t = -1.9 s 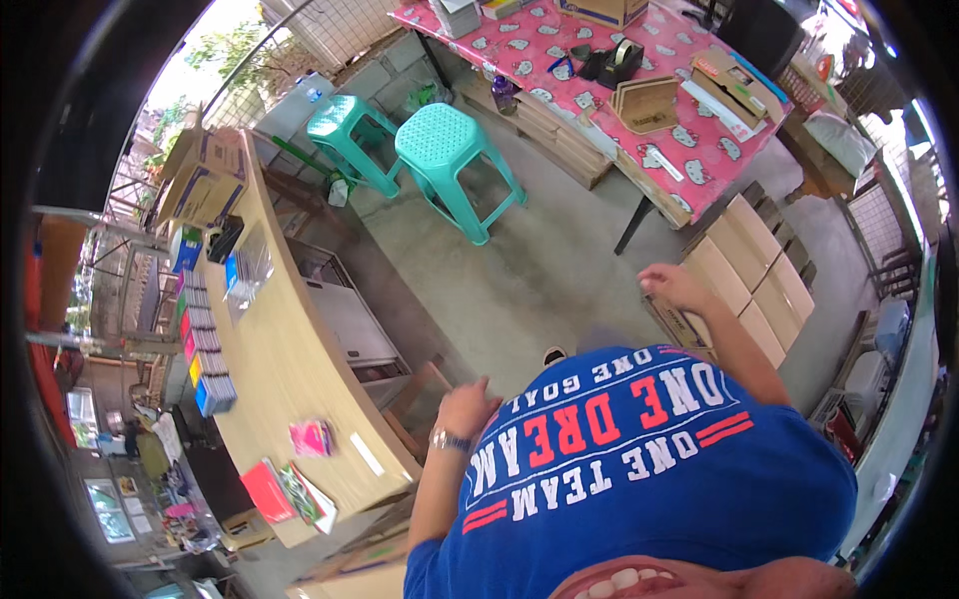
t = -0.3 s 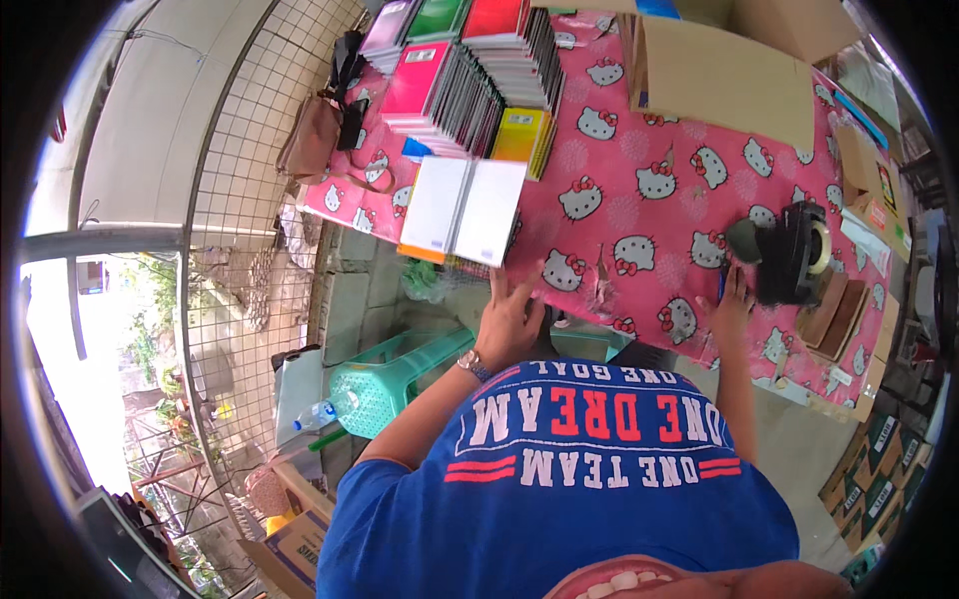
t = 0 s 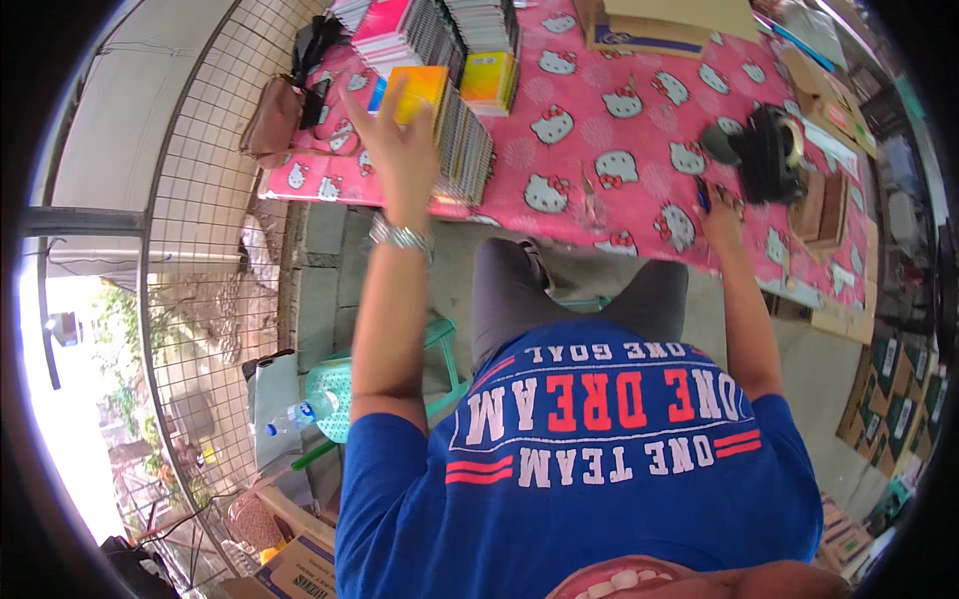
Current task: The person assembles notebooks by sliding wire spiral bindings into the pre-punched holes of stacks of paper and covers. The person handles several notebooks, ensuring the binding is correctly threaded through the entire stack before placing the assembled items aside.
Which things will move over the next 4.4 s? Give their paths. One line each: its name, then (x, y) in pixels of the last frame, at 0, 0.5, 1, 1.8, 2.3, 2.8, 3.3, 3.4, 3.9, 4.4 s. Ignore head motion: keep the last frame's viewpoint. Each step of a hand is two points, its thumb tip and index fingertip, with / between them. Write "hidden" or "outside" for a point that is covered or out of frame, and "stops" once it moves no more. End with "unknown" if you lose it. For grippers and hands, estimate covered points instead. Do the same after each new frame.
blue-handled pliers: (703, 195) (703, 205) (530, 151) (505, 125) (494, 124) (458, 151) (467, 150) (464, 153) (469, 155) (478, 162)
left hand: (440, 110)/(417, 78) (411, 128)/(397, 105) (439, 173)/(423, 184) (438, 181)/(429, 192) (439, 195)/(427, 197) (428, 181)/(421, 182) (417, 182)/(422, 183) (423, 182)/(423, 185) (427, 182)/(427, 185) (430, 185)/(428, 185)
right hand: (697, 209)/(714, 182) (698, 210)/(711, 180) (538, 160)/(539, 133) (498, 143)/(495, 135) (495, 151)/(492, 135) (477, 148)/(460, 135) (484, 144)/(476, 137) (483, 145)/(474, 137) (486, 149)/(480, 142) (486, 156)/(482, 140)

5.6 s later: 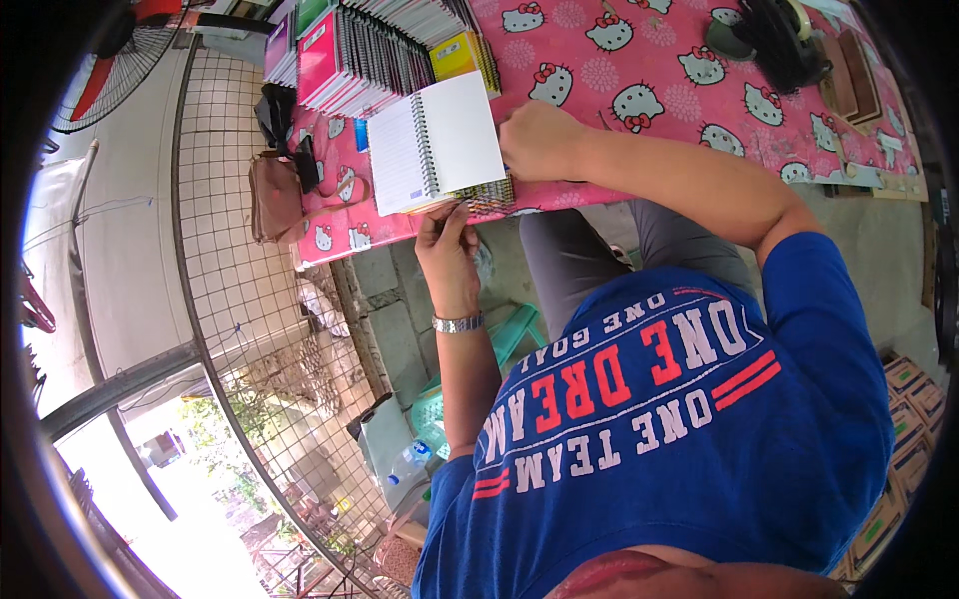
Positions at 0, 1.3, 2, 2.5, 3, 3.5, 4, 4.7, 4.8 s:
blue-handled pliers: hidden (503, 171) (502, 180) (503, 177) (508, 178) (508, 178) (516, 179) (521, 183) (515, 188)
left hand: (462, 207)/(455, 206) (466, 207)/(465, 207) (482, 201)/(478, 200) (485, 201)/(480, 200) (489, 201)/(484, 198) (489, 203)/(482, 199) (492, 204)/(485, 201) (501, 202)/(493, 201) (505, 202)/(495, 200)
right hand: (519, 168)/(508, 149) (522, 164)/(508, 151) (520, 170)/(506, 157) (526, 174)/(513, 160) (530, 177)/(519, 163) (531, 172)/(525, 165) (535, 172)/(532, 167) (526, 169)/(521, 159) (525, 175)/(523, 166)

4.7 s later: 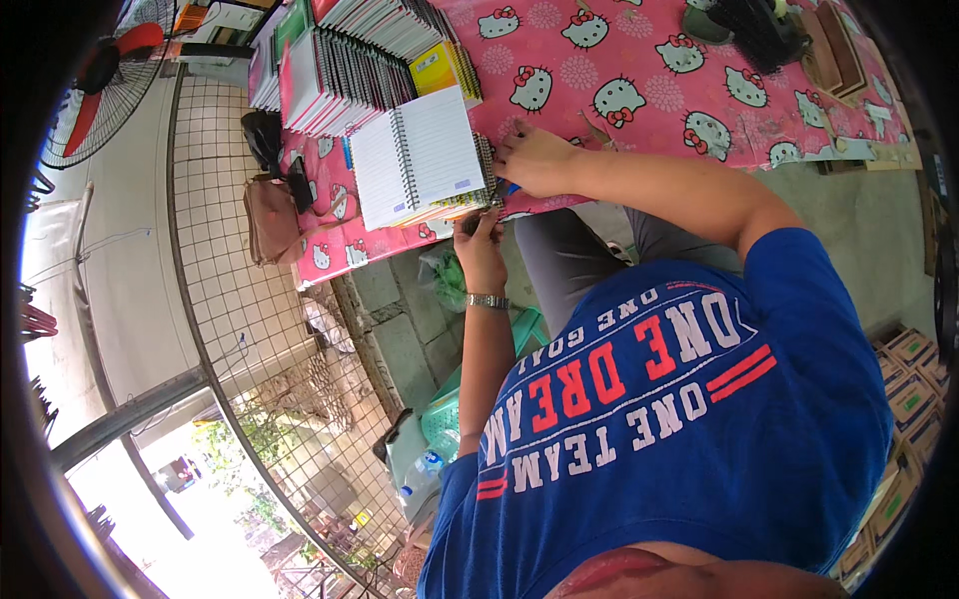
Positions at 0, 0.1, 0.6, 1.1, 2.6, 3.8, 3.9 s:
left hand: (490, 210)/(482, 209) (494, 209)/(484, 208) (496, 210)/(489, 208) (500, 213)/(488, 211) (516, 209)/(509, 209) (440, 291)/(458, 292) (446, 292)/(462, 292)
right hand: (512, 175)/(506, 165) (512, 180)/(509, 172) (520, 182)/(518, 177) (525, 185)/(524, 180) (543, 186)/(540, 181) (605, 167)/(594, 149) (605, 167)/(594, 149)

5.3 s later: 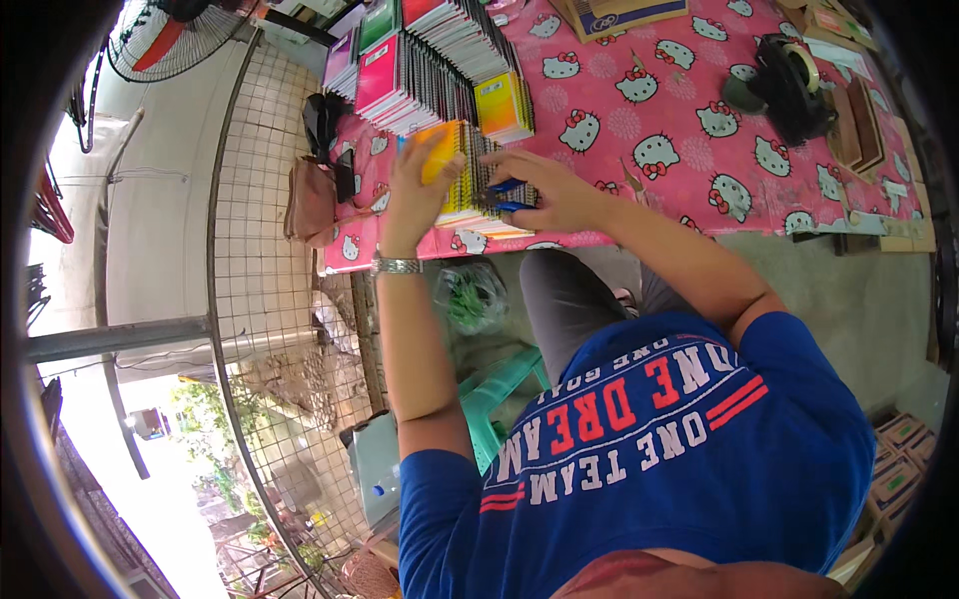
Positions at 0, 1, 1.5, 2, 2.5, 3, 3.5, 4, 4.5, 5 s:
blue-handled pliers: (505, 195) (512, 207) (511, 207) (521, 203) (529, 222) (533, 219) (520, 213) (529, 207) stops
left hand: (454, 162)/(437, 135) (459, 171)/(451, 145) (469, 188)/(450, 145) unknown
right hand: (511, 227)/(495, 189) (509, 224)/(499, 203) (513, 222)/(502, 194) (513, 216)/(500, 192) (516, 225)/(514, 215) (526, 235)/(522, 222) (528, 237)/(524, 222) (530, 226)/(523, 210) (534, 227)/(527, 212) (533, 221)/(525, 203)

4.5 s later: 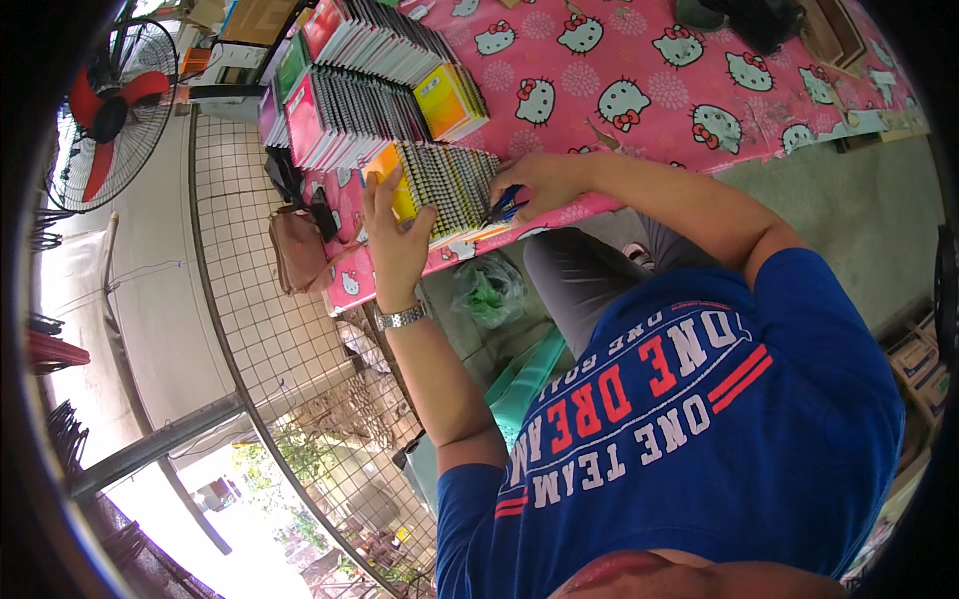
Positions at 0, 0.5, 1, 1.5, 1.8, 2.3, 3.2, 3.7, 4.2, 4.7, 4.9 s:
blue-handled pliers: (503, 205) (503, 201) (508, 201) (515, 202) (519, 200) (526, 201) (529, 201) (531, 200) (527, 206) stops
right hand: (513, 222)/(502, 207) (510, 216)/(497, 199) (517, 219)/(505, 201) (521, 219)/(505, 197) (526, 224)/(517, 209) (531, 223)/(518, 206) (534, 225)/(523, 209) (536, 222)/(526, 207) (537, 224)/(522, 205) (546, 228)/(527, 210) (539, 226)/(534, 213)

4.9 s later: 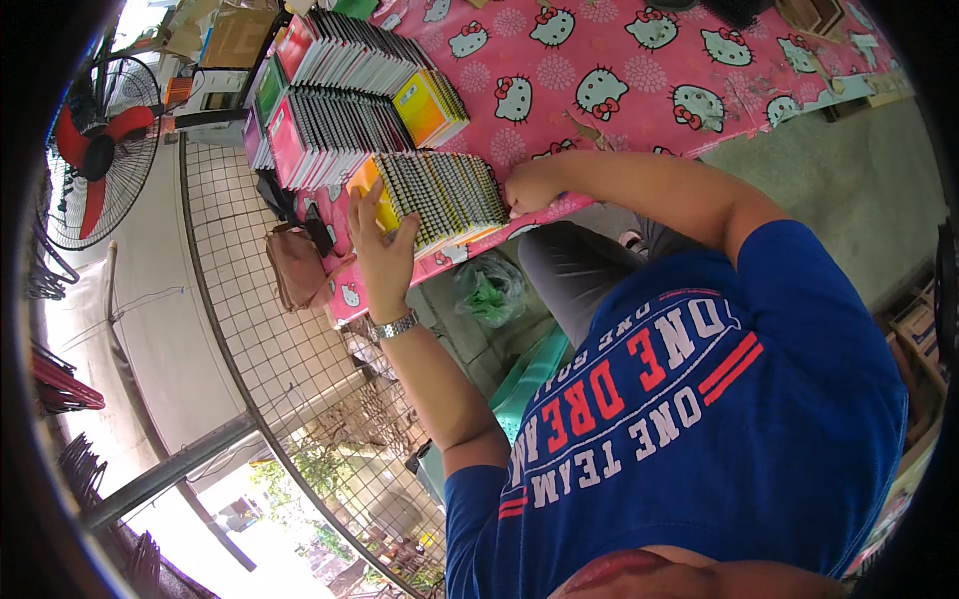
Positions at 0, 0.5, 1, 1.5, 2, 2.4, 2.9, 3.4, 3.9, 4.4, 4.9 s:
blue-handled pliers: (512, 211) hidden hidden hidden (547, 137) (563, 130) (572, 142) (527, 131) (501, 187) (492, 192) (501, 188)
stack of yellow spiral notebooks: (427, 199) (427, 199) (427, 199) (427, 210) (422, 205) (447, 178) (447, 173) stops
left hand: (413, 216)/(379, 179) (412, 222)/(379, 186) (413, 217)/(378, 182) (391, 219)/(372, 192) (429, 245)/(441, 225) (500, 209)/(505, 191) (424, 228)/(437, 205) (498, 220)/(508, 214) (459, 229)/(461, 226) (470, 221)/(467, 220) (474, 221)/(473, 217)
right hand: (528, 227)/(523, 213) (519, 229)/(516, 215) (526, 221)/(511, 207) (520, 224)/(515, 210) (559, 152)/(546, 125) (569, 142)/(562, 106) (563, 146)/(562, 144) (516, 131)/(514, 125) (529, 175)/(497, 162) (516, 172)/(507, 166) (514, 167)/(499, 160)

